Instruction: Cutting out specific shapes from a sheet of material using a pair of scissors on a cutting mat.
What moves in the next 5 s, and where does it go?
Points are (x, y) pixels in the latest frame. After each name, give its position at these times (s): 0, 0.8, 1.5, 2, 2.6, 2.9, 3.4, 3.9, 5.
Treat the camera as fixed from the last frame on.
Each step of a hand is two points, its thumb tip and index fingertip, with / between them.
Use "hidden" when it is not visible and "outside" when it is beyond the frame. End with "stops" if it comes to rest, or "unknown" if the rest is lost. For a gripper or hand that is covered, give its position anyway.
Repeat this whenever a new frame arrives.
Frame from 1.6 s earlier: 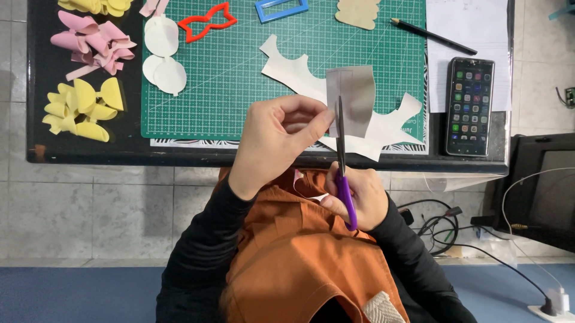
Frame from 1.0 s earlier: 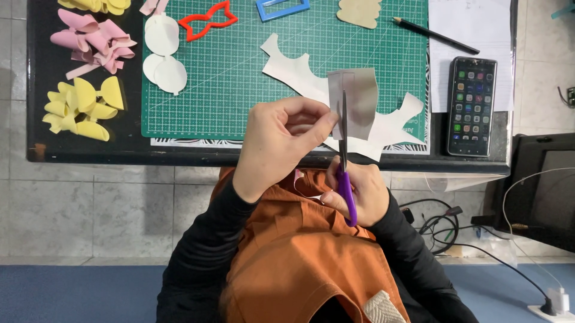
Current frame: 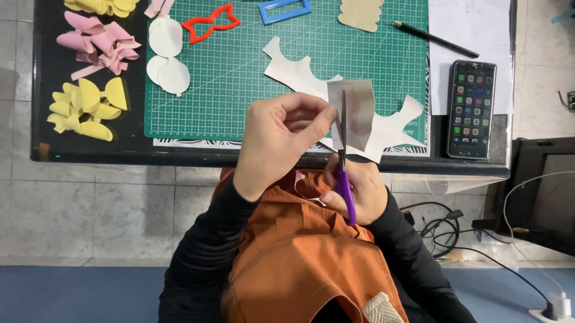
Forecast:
purple-handled scissors: (343, 165) (344, 164) (346, 162) (344, 158) (336, 153) (325, 148) (362, 156) (394, 155) (377, 125)
small white rectangular piece of material: (356, 114) (357, 121) (361, 122) (359, 126) (346, 115) (331, 115) (312, 123) (315, 130) (334, 99)
narrow white strip: (337, 130) (339, 133) (342, 135) (340, 141) (329, 134) (313, 130) (173, 67) (180, 68) (180, 68)
left hand: (332, 111)/(330, 115) (332, 111)/(331, 113) (336, 115)/(335, 116) (335, 110)/(333, 113) (323, 106)/(322, 108) (310, 107)/(310, 109) (170, 40)/(168, 45) (305, 122)/(316, 111) (336, 124)/(330, 126)
right hand: (318, 200)/(331, 187) (317, 200)/(331, 189) (320, 197)/(334, 190) (317, 192)/(331, 183) (314, 179)/(328, 180) (309, 173)/(321, 181) (347, 181)/(354, 187) (372, 177)/(375, 184) (347, 148)/(346, 146)

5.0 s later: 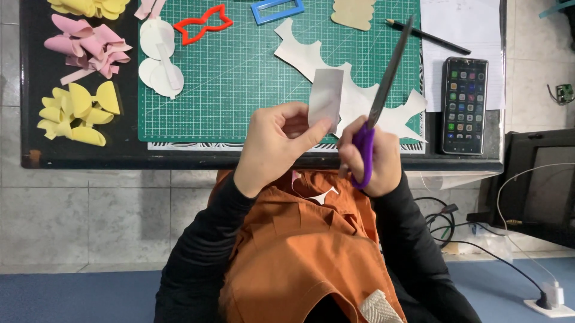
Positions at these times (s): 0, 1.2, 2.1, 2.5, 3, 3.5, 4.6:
purple-handled scissors: (370, 124) (338, 165) (336, 164) (339, 162) stops
small white rectangular piece of material: (325, 99) (325, 94) (320, 94) (325, 101) (324, 104) (321, 111) (328, 124)
left hand: (328, 124)/(323, 126) (328, 124)/(325, 126) (328, 111)/(323, 115) (330, 121)/(328, 121) (330, 122)/(326, 124) (326, 112)/(323, 114) (333, 113)/(330, 113)
right hand: (340, 148)/(339, 146) (314, 202)/(325, 184) (311, 199)/(326, 186) (312, 200)/(326, 182) (312, 198)/(328, 186) (308, 196)/(322, 180) (312, 195)/(327, 182)

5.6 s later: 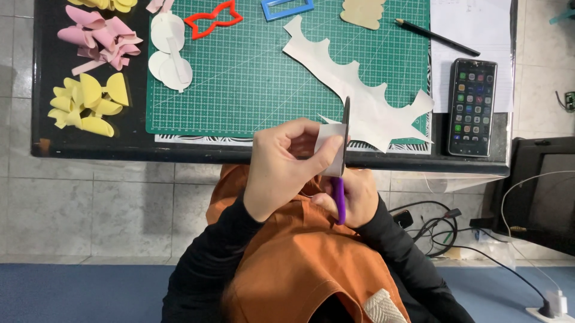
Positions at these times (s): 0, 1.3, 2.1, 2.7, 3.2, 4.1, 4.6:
purple-handled scissors: (341, 170) (383, 134) (337, 165) stops
small white rectangular piece of material: (331, 148) (342, 109) (347, 94) (352, 95) (354, 96) (354, 103) (349, 105)
left hand: (338, 142)/(335, 141) (325, 134)/(324, 129) (331, 122)/(329, 120) (336, 124)/(334, 122) (334, 125)/(332, 123) (336, 122)/(334, 123) (329, 114)/(327, 113)
right hand: (310, 200)/(326, 195) (345, 147)/(349, 148) (312, 199)/(322, 181) (315, 199)/(327, 185) stops

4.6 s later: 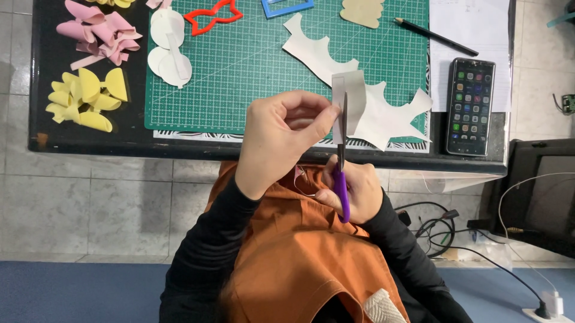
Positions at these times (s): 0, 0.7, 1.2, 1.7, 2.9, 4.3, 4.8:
purple-handled scissors: (341, 166) (347, 164) (343, 162) (344, 162) (315, 143) (397, 109) (452, 75)
small white rectangular piece of material: (352, 104) (360, 110) (355, 114) (357, 115) (330, 115) (348, 118) hidden
narrow white strip: (338, 126) (344, 131) (338, 135) (340, 135) (302, 122) (197, 64) (197, 64)
left hand: (333, 113)/(331, 112) (339, 121)/(338, 121) (335, 112)/(333, 112) (339, 113)/(337, 115) (299, 95)/(297, 95) (329, 109)/(332, 106) (321, 133)/(320, 113)
right hand: (314, 198)/(329, 187) (317, 198)/(331, 185) (314, 197)/(328, 184) (314, 194)/(328, 184) (298, 163)/(313, 171) (356, 125)/(370, 114) unknown

